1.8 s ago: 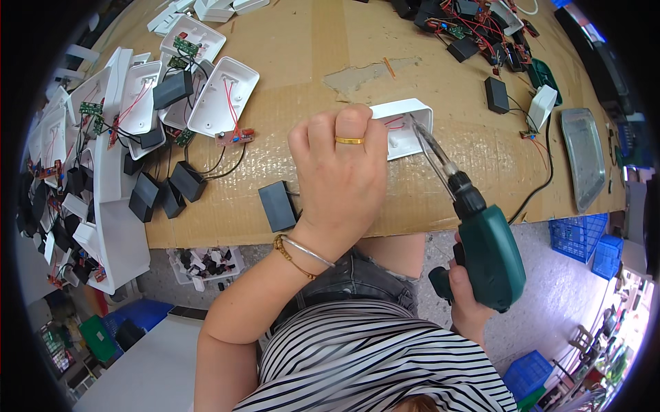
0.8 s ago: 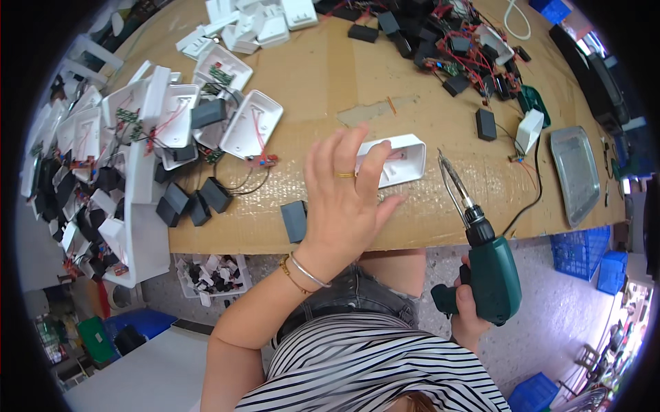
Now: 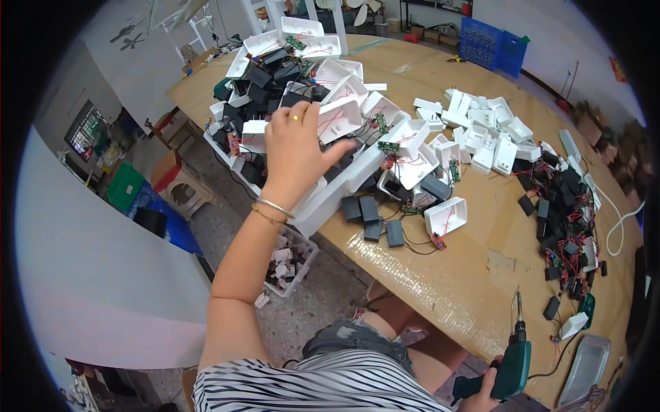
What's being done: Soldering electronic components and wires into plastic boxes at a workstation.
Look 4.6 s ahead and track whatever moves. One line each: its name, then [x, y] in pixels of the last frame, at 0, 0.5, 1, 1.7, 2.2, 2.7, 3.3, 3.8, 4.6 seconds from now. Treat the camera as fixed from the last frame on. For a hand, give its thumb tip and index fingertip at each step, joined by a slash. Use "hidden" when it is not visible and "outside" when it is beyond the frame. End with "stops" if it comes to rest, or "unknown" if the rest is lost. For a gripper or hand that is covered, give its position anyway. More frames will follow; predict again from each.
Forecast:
green soldering gun: [513, 366] [518, 363] [518, 361] [538, 344] [537, 355] [545, 353] stops
white plastic box: [336, 119] [348, 137] [344, 120] [332, 123] stops
white plastic box: hidden hidden hidden hidden [512, 159] [506, 290] stops
black module with wired circuit board: hidden hidden hidden hidden hidden hidden [552, 239] [473, 224] hidden
left hand: [347, 143]/[317, 102] [364, 172]/[345, 110] [356, 131]/[332, 80] [467, 137]/[455, 130] [502, 158]/[498, 146] [504, 287]/[513, 266] [568, 221]/[565, 221] [515, 195]/[507, 186] [502, 241]/[499, 240]
right hand: [495, 369]/[510, 357] [497, 365]/[512, 355] [496, 366]/[508, 356] [528, 358]/[523, 341] [526, 366]/[522, 346] [536, 367]/[529, 346] stops

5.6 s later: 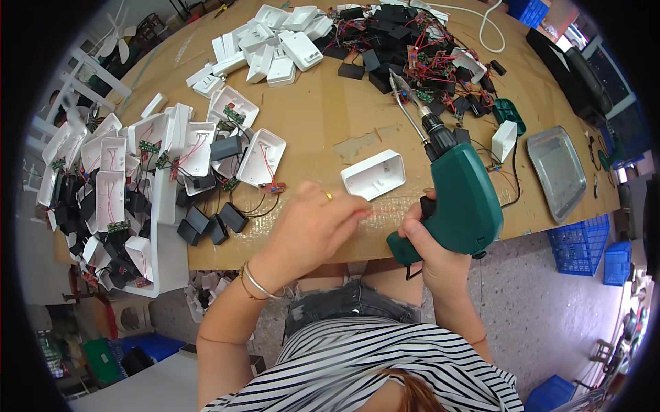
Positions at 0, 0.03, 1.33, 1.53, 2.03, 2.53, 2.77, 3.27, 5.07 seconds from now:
green soldering gun: [462, 194] [461, 192] [508, 225] [491, 242] [465, 249] [462, 243] [461, 241] stops
left hand: [359, 217]/[364, 209] [360, 212]/[363, 205] [374, 190]/[366, 184] [374, 194]/[369, 187] [372, 188]/[370, 185] [372, 191]/[368, 186] stops
right hand: [407, 227]/[425, 193] [408, 226]/[425, 193] [460, 245]/[474, 213] [455, 264]/[462, 233] [437, 273]/[452, 243] [435, 271]/[450, 241] [435, 269]/[451, 238] [436, 268]/[451, 238] [437, 268]/[444, 244]

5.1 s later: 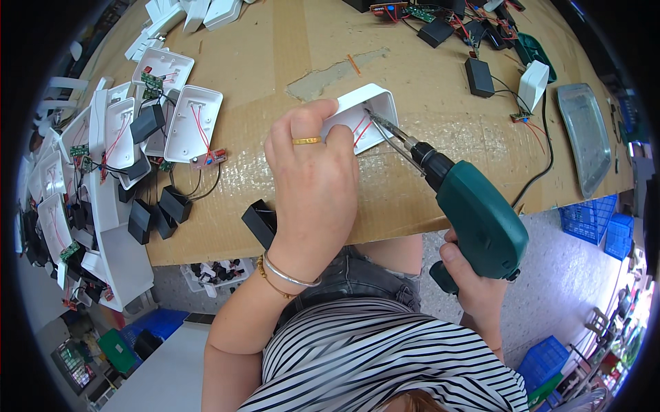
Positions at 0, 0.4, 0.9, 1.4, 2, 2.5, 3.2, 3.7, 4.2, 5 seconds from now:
green soldering gun: [478, 213] [489, 215] [489, 217] [489, 215] [489, 211] [485, 208] [484, 205] [495, 218] [484, 209] [482, 206]
left hand: [347, 145]/[341, 144] [348, 142]/[342, 137] [346, 147]/[340, 144] [351, 147]/[342, 137] [352, 128]/[343, 121] stops
right hand: [443, 256]/[454, 220] [453, 254]/[470, 208] [455, 256]/[467, 212] [455, 254]/[469, 208] [456, 251]/[472, 204] [450, 247]/[465, 204] [446, 247]/[458, 213] [459, 253]/[475, 205] [447, 248]/[464, 204] [447, 242]/[455, 216]

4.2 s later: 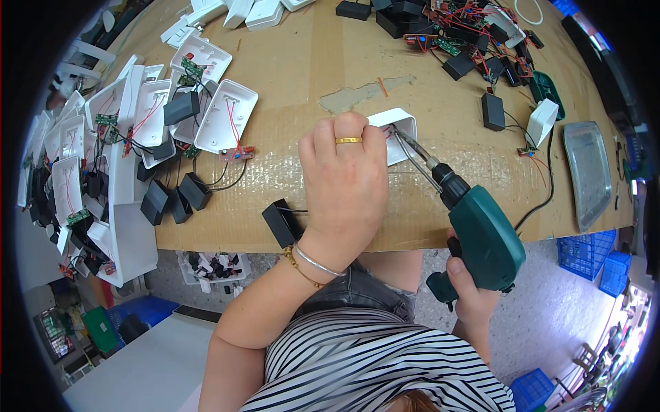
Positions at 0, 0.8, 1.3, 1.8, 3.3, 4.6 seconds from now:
green soldering gun: [484, 232] [482, 228] [497, 246] [506, 242] [481, 166] [520, 195]
white plastic box: [386, 137] [386, 138] [386, 138] [387, 134] [196, 269] hidden
left hand: [372, 146]/[368, 140] [373, 147]/[368, 141] [373, 148]/[367, 143] [376, 147]/[368, 135] [200, 269]/[199, 278] [263, 12]/[244, 17]
right hand: [447, 264]/[466, 226] [448, 258]/[457, 236] [461, 273]/[478, 230] [467, 269]/[484, 225] [486, 232]/[480, 214] [516, 234]/[488, 199]

